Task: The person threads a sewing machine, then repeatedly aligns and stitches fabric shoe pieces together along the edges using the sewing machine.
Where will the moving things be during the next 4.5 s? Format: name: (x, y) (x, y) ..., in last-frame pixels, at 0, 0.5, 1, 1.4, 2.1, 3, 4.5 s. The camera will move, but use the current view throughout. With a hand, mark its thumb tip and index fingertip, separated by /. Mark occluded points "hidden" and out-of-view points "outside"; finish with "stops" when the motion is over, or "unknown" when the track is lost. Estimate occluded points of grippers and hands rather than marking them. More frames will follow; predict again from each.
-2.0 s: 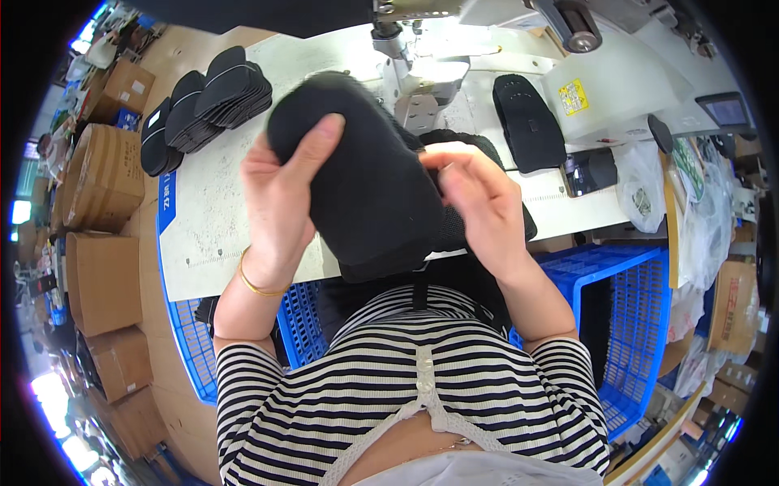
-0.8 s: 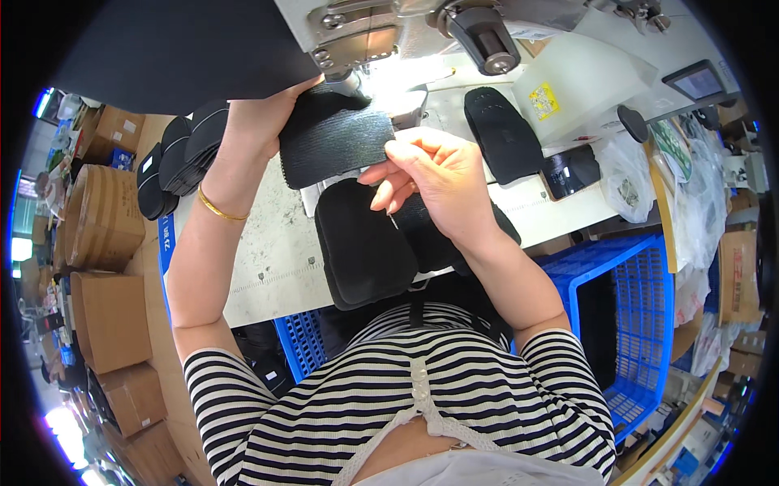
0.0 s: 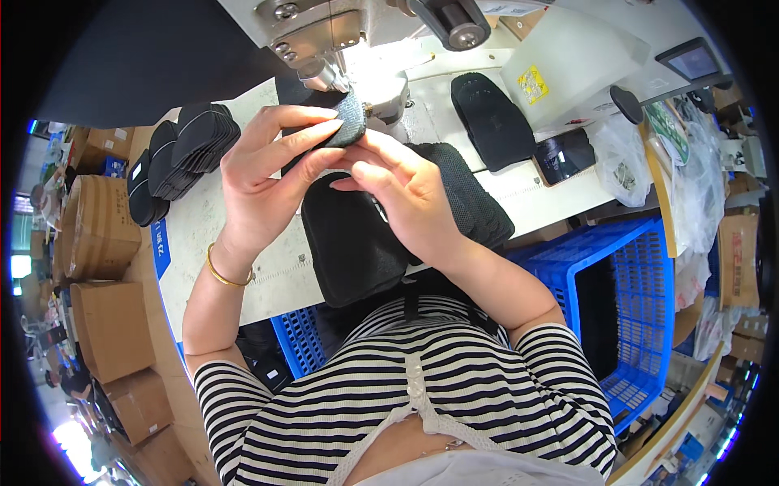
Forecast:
black layered fabric shoe tongue: (319, 112) (315, 109) (295, 97) (290, 84) (287, 122) (313, 145) (301, 110)
left hand: (334, 154)/(337, 126) (328, 174)/(342, 135) (318, 145)/(331, 107) (318, 128)/(325, 97) (327, 152)/(349, 111) (349, 198)/(357, 174) (275, 119)/(288, 85)
right hand: (358, 165)/(338, 131) (348, 183)/(322, 146) (321, 167)/(310, 112) (329, 163)/(318, 108) (345, 168)/(335, 112) (377, 182)/(367, 190) (351, 162)/(341, 173)

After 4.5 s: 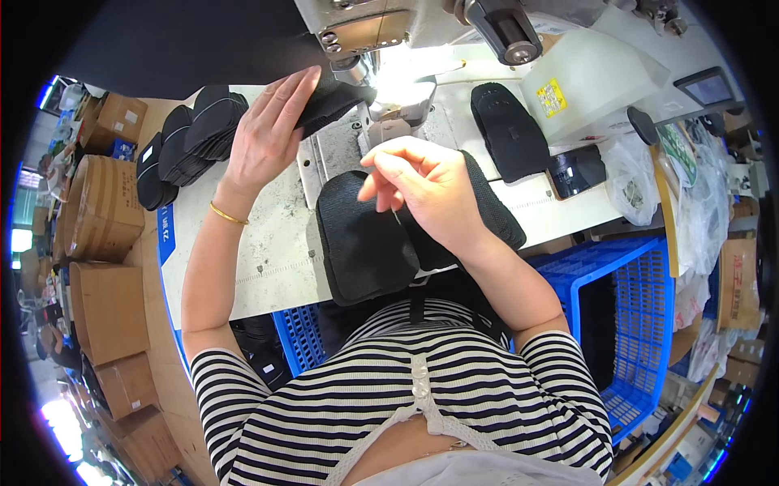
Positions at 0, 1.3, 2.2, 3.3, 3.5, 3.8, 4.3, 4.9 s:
smooth black shoe tongue lining: hidden hidden (365, 233) (327, 184) (326, 179) (329, 162) (340, 126) (352, 118)
black mesh shoe tongue piece: hidden hidden (427, 200) (355, 146) hidden hidden hidden hidden
left hand: (298, 111)/(315, 77) (352, 147)/(376, 115) (322, 92)/(301, 63) (297, 165)/(296, 146) (300, 163)/(296, 146) (308, 135)/(300, 119) (327, 69)/(315, 57) (362, 151)/(355, 106)
right hand: (374, 160)/(363, 170) (389, 139)/(373, 146) (432, 202)/(455, 164) (410, 224)/(409, 204) (413, 217)/(411, 208) (407, 196)/(410, 168) (399, 133)/(385, 135) (386, 142)/(374, 137)

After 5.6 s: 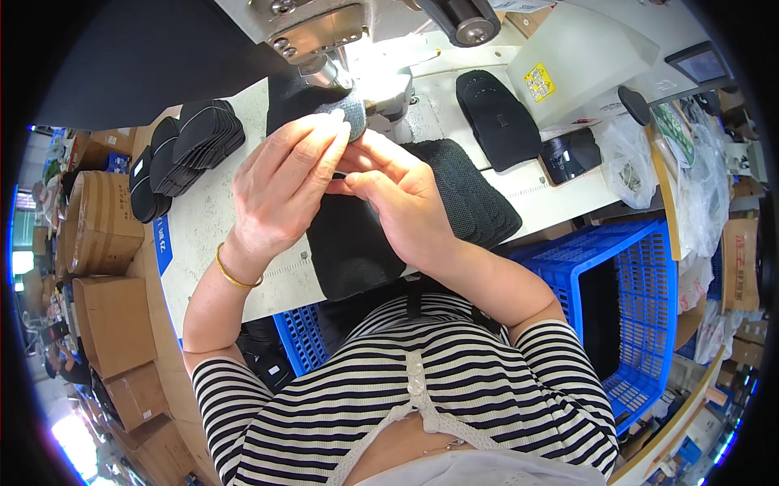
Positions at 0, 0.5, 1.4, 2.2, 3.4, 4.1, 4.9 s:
smooth black shoe tongue lining: (316, 107) (291, 91) (299, 118) (318, 139) (280, 105) (310, 115) (304, 107)
left hand: (322, 172)/(335, 131) (329, 144)/(337, 109) (330, 167)/(352, 126) (346, 190)/(364, 162) (329, 131)/(340, 97) (291, 151)/(323, 115) (333, 156)/(354, 123)
right hand: (347, 179)/(324, 128) (340, 170)/(328, 110) (355, 177)/(339, 126) (372, 179)/(365, 188) (364, 144)/(352, 152) (339, 154)/(336, 162) (366, 141)/(351, 139)

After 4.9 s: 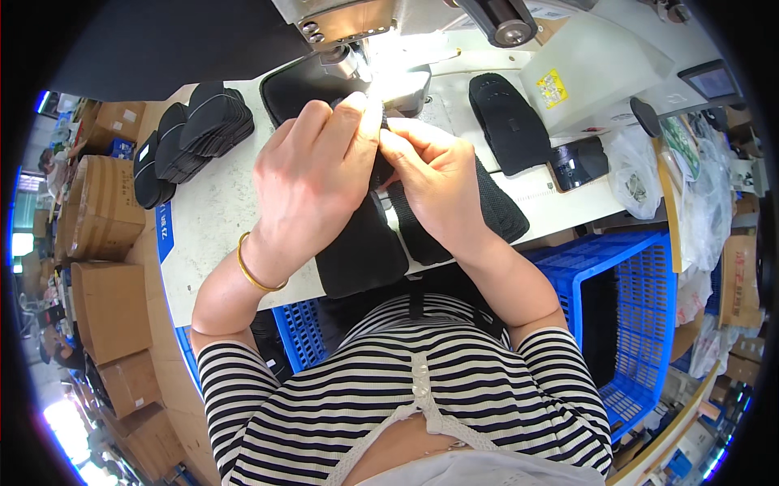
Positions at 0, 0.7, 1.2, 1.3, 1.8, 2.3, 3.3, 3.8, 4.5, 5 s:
smooth black shoe tongue lining: (319, 97) (334, 120) hidden hidden hidden hidden hidden hidden hidden hidden
smooth black shoe tongue lining: (362, 241) (362, 241) (361, 232) (355, 231) (349, 236) (306, 229) (318, 127) (363, 106) (374, 126) (370, 117)
black mesh shoe tongue piece: hidden (427, 199) (424, 190) (425, 191) (424, 192) (377, 168) hidden hidden hidden hidden
left hand: (346, 148)/(370, 116) (272, 98)/(288, 86) (364, 228)/(328, 184) (364, 231)/(320, 178) (363, 215)/(325, 186) (307, 168)/(294, 141) (316, 63)/(305, 53) (300, 77)/(288, 50) (358, 145)/(353, 109) (342, 155)/(360, 125)
right hand: (381, 135)/(365, 132) (426, 205)/(453, 158) (433, 196)/(455, 156) (433, 195)/(454, 159) (453, 179)/(458, 166) (396, 196)/(381, 186) (393, 132)/(378, 145) (389, 124)/(377, 135) (386, 146)/(350, 131) (382, 162)/(347, 133)

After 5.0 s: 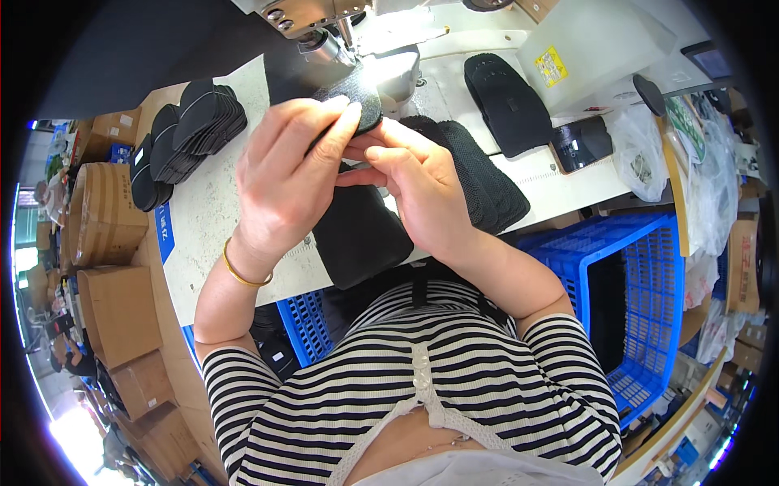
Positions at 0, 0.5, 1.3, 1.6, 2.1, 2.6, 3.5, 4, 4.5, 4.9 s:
smooth black shoe tongue lining: (329, 97) (303, 80) (284, 69) (288, 69) (300, 100) (311, 125) (276, 86) (262, 90) (288, 97) (314, 99)
left hand: (332, 143)/(347, 111) (326, 142)/(338, 100) (336, 118)/(342, 86) (318, 103)/(327, 70) (338, 142)/(361, 104) (348, 191)/(361, 160) (329, 120)/(341, 93) (327, 106)/(337, 74) (338, 114)/(344, 74) (277, 122)/(293, 93)
right hand: (373, 148)/(336, 120) (352, 152)/(323, 106) (342, 143)/(323, 85) (344, 142)/(324, 90) (365, 150)/(344, 111) (379, 161)/(362, 172) (375, 96)/(355, 114) (367, 118)/(351, 135) (356, 129)/(345, 146) (347, 126)/(346, 127)

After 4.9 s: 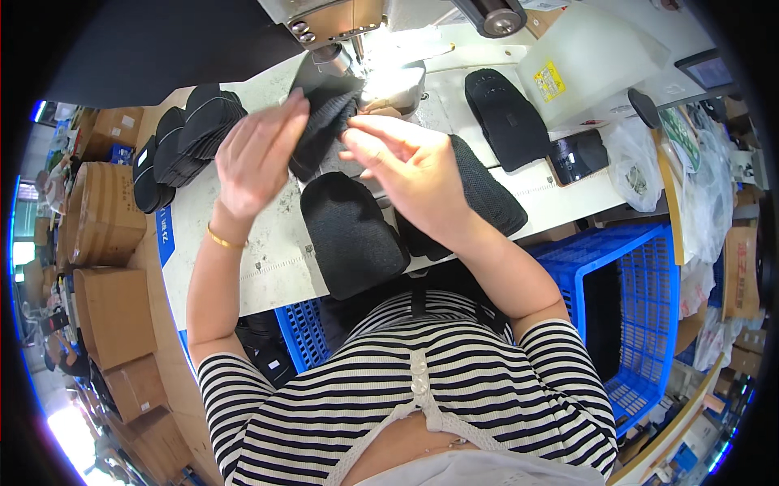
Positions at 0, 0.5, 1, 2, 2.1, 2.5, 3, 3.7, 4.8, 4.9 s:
smooth black shoe tongue lining: (323, 109) (322, 122) (315, 92) hidden hidden hidden hidden hidden hidden hidden
smooth black shoe tongue lining: (353, 234) (353, 234) (353, 234) (353, 234) (360, 235) (325, 207) (314, 194) (315, 119) (328, 100) (327, 97)
black mesh shoe tongue piece: hidden hidden hidden (435, 188) (434, 189) (454, 152) (345, 144) hidden hidden hidden
left hand: (286, 129)/(302, 102) (351, 168)/(367, 124) (355, 140)/(359, 110) (318, 153)/(284, 133) (351, 232)/(317, 193) (309, 173)/(304, 139) (294, 160)/(285, 140) (311, 56)/(299, 46) (336, 154)/(352, 124) (334, 159)/(350, 125)
right hand: (354, 137)/(353, 138) (374, 149)/(365, 160) (372, 129)/(354, 126) (441, 193)/(459, 145) (441, 194)/(455, 147) (482, 144)/(492, 116) (404, 210)/(405, 198) (386, 116)/(373, 138) (378, 153)/(343, 125) (375, 157)/(340, 125)

